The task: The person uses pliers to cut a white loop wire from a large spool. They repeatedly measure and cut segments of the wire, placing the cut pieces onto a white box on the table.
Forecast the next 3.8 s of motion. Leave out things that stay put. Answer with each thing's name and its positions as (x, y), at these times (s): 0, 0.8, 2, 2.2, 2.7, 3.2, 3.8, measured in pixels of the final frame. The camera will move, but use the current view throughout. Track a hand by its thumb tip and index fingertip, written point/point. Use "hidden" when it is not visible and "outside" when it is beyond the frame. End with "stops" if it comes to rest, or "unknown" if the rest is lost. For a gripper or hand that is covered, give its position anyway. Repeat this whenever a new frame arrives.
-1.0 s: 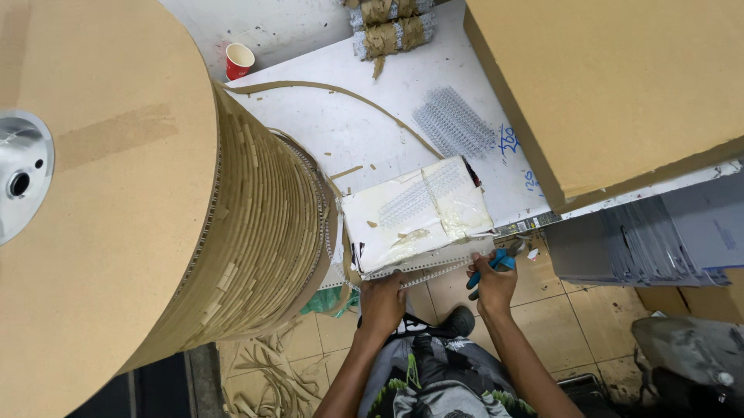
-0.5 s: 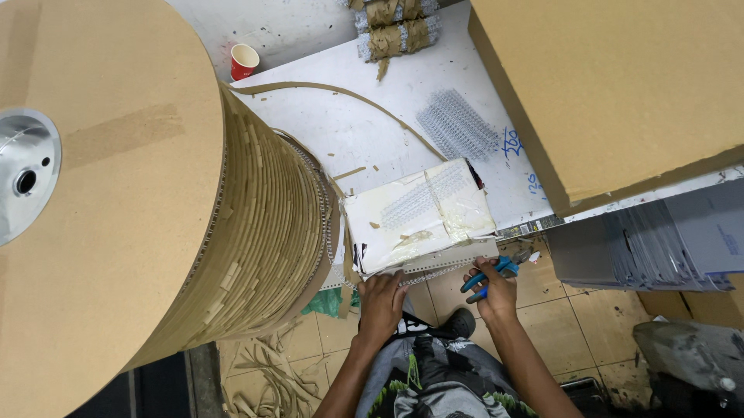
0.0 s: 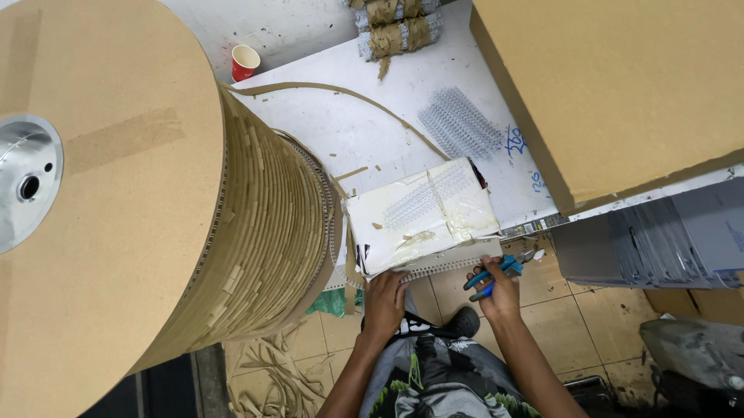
blue-handled pliers: (502, 268) (450, 286) (422, 285) (425, 294) (499, 269) (499, 266) (511, 201)
white loop wire segment: (439, 269) (434, 265) (437, 264) (436, 266) (444, 265) (445, 264) (433, 218)
left hand: (406, 284)/(409, 273) (404, 282)/(406, 274) (406, 282)/(407, 275) (406, 283)/(406, 277) (417, 269)/(425, 274) (414, 268)/(416, 273) (397, 242)/(397, 230)
right hand: (483, 256)/(490, 258) (438, 289)/(442, 292) (415, 297)/(426, 302) (418, 302)/(428, 307) (484, 253)/(484, 259) (487, 251)/(487, 257) (489, 201)/(485, 192)

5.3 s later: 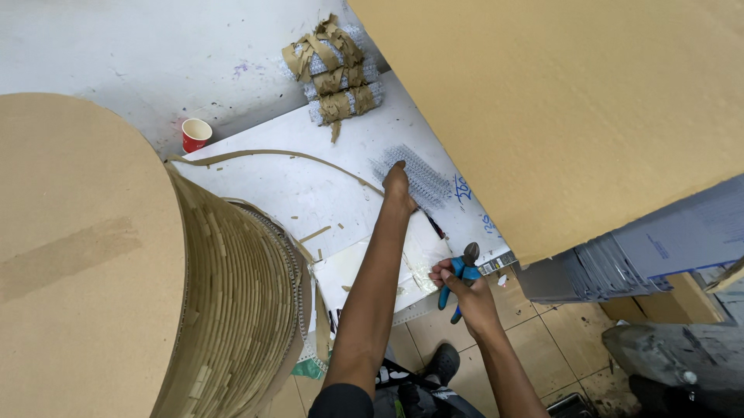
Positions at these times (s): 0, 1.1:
blue-handled pliers: (463, 271) (465, 242)
left hand: (405, 162)/(405, 170) (325, 360)/(308, 365)
right hand: (443, 271)/(440, 263) (472, 266)/(468, 258)

